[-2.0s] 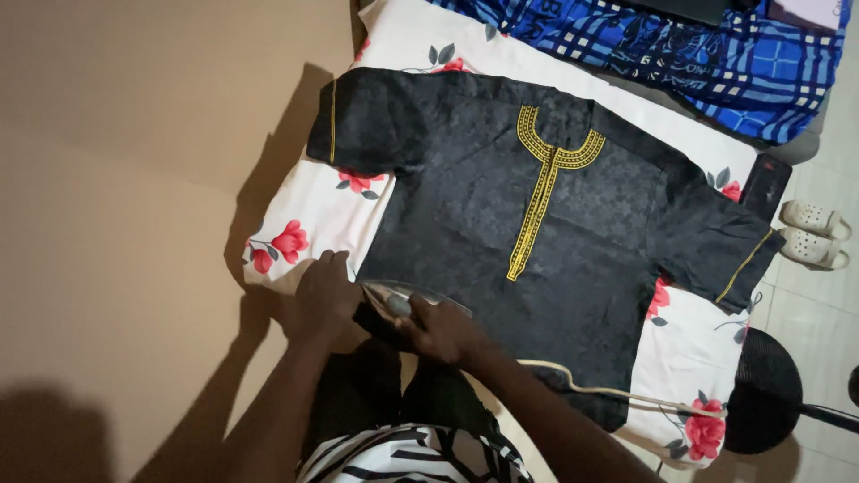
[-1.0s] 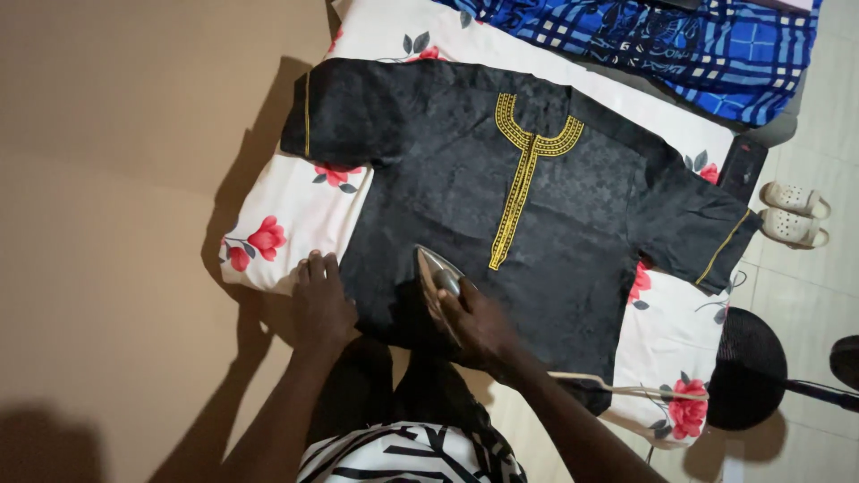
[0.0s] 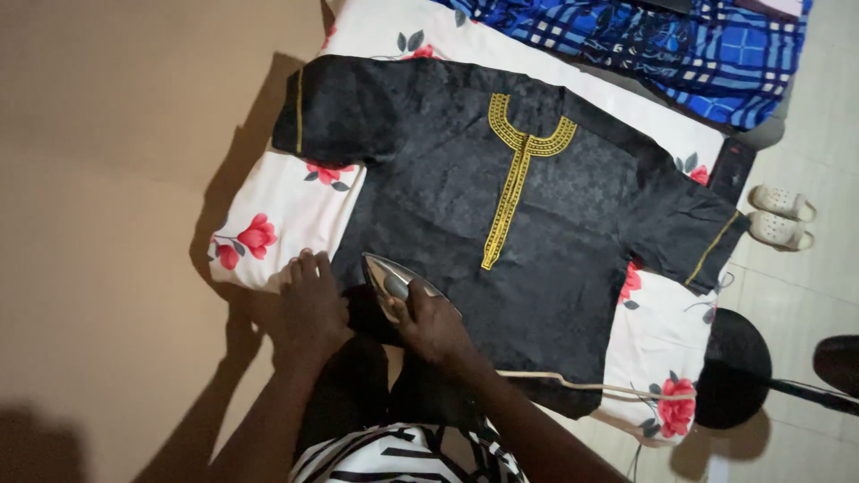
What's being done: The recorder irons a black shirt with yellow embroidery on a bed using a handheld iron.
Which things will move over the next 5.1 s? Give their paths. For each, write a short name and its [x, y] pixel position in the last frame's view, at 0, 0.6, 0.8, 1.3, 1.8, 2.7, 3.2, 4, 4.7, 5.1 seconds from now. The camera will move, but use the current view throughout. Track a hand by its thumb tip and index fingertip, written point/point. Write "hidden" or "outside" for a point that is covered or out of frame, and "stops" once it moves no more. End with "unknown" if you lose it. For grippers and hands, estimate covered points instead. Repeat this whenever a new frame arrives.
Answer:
clothes iron: [407, 294] [410, 296] [434, 321] [456, 297] [427, 185] [421, 162] [407, 183] [420, 154] [460, 102] [462, 95]
left hand: [344, 304]/[319, 255] [344, 300]/[322, 254] [347, 300]/[322, 253] [374, 311]/[377, 261] [359, 256]/[362, 232] [357, 212]/[369, 184] [370, 190]/[378, 168] [375, 198]/[390, 164] [387, 193]/[396, 156] [382, 175]/[389, 146]
right hand: [390, 300]/[409, 300] [399, 294]/[415, 285] [420, 336]/[438, 330] [458, 297]/[463, 297] [429, 179]/[434, 186] [414, 151]/[435, 163] [399, 176]/[412, 187] [415, 144]/[430, 160] [460, 86]/[473, 97] [464, 77]/[475, 89]

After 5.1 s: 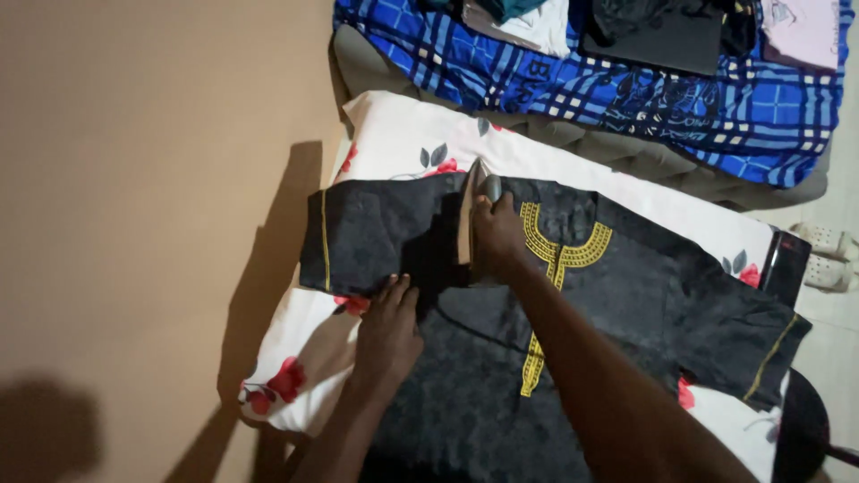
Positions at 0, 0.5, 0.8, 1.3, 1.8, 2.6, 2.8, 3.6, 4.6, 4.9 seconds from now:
clothes iron: [482, 215] [479, 224] [478, 218] [480, 204] [473, 239] [497, 197] [487, 200] [513, 213] [525, 223] [503, 247]
left hand: [406, 325]/[411, 290] [418, 311]/[413, 282] [423, 320]/[417, 279] [421, 318]/[415, 279] [416, 312]/[411, 280] [413, 310]/[412, 271] [422, 302]/[411, 279] [413, 312]/[410, 282] [411, 327]/[411, 276] [415, 325]/[412, 276]
right hand: [483, 198]/[495, 205] [475, 215]/[493, 212] [468, 214]/[478, 209] [478, 194]/[494, 195] [473, 229]/[490, 229] [500, 181]/[514, 188] [486, 198]/[494, 190] [516, 194]/[532, 204] [531, 204]/[543, 218] [504, 240]/[515, 250]

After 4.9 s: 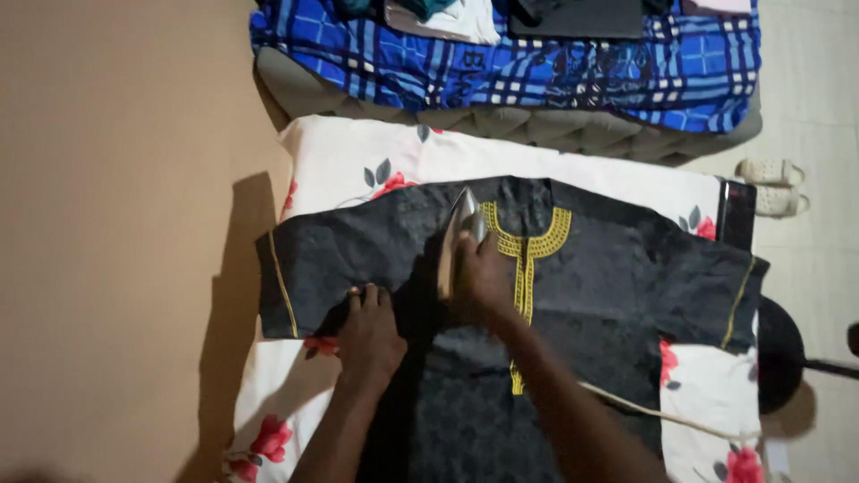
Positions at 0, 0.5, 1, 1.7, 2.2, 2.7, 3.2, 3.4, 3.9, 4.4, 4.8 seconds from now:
clothes iron: [464, 241] [444, 281] [437, 305] [496, 278] [522, 296] [514, 275] [555, 409] [673, 447] [836, 458] [771, 435] [776, 448]
left hand: [394, 337]/[381, 289] [383, 346]/[381, 292] [418, 334]/[418, 304] [418, 360]/[419, 322] [427, 366]/[433, 330] [434, 362]/[433, 331] [494, 392]/[486, 355] [590, 421]/[579, 386] outside/[776, 440] outside/[781, 452] outside/[744, 442]
right hand: [463, 234]/[477, 241] [441, 275]/[449, 280] [427, 309]/[444, 311] [506, 272]/[515, 278] [532, 293]/[541, 303] [518, 268]/[532, 270] [583, 407]/[569, 412] [730, 457]/[671, 462] outside outside/[790, 466] outside

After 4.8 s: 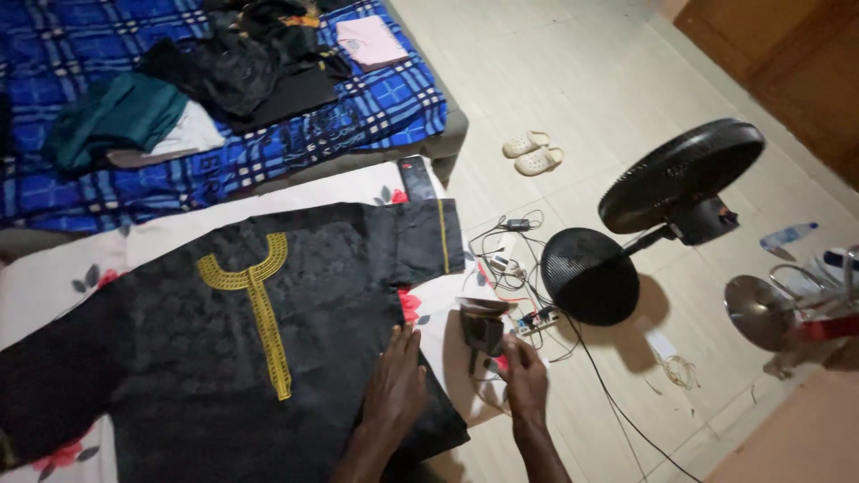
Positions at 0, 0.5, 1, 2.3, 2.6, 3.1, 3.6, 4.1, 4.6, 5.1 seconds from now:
black shirt with yellow embroidery: [275, 365] [275, 365] [275, 365] [270, 379] [279, 388] [277, 383] [278, 384] [281, 398] [279, 408] [279, 392]
left hand: [421, 369]/[415, 332] [300, 394]/[283, 366] [90, 429]/[55, 412] [41, 303]/[35, 280] [116, 285]/[118, 256] [128, 272]/[128, 253] [114, 273]/[118, 263] [86, 286]/[93, 278] [77, 279]/[83, 277] [59, 254]/[64, 249]
right hand: [510, 343]/[507, 342] [360, 378]/[366, 385] [140, 358]/[144, 347] [292, 270]/[296, 261] [341, 279]/[355, 268] [374, 300]/[387, 291] [320, 255]/[318, 234] [279, 200]/[281, 198] [297, 212]/[293, 210] [283, 165]/[288, 164]

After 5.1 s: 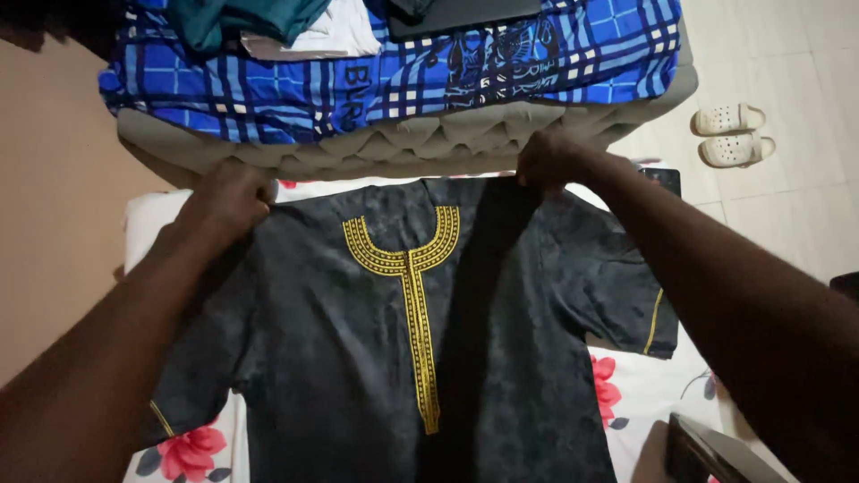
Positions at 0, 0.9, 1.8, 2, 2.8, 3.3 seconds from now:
black shirt with yellow embroidery: [425, 396] [424, 349] [430, 347] [430, 347] [434, 367] [431, 379]
left hand: [259, 207]/[263, 199] [292, 174]/[290, 155] [317, 476]/[300, 436] outside outside outside
right hand: [530, 154]/[532, 151] [520, 158]/[522, 134] [515, 402]/[521, 371] [530, 477]/[540, 436] outside outside

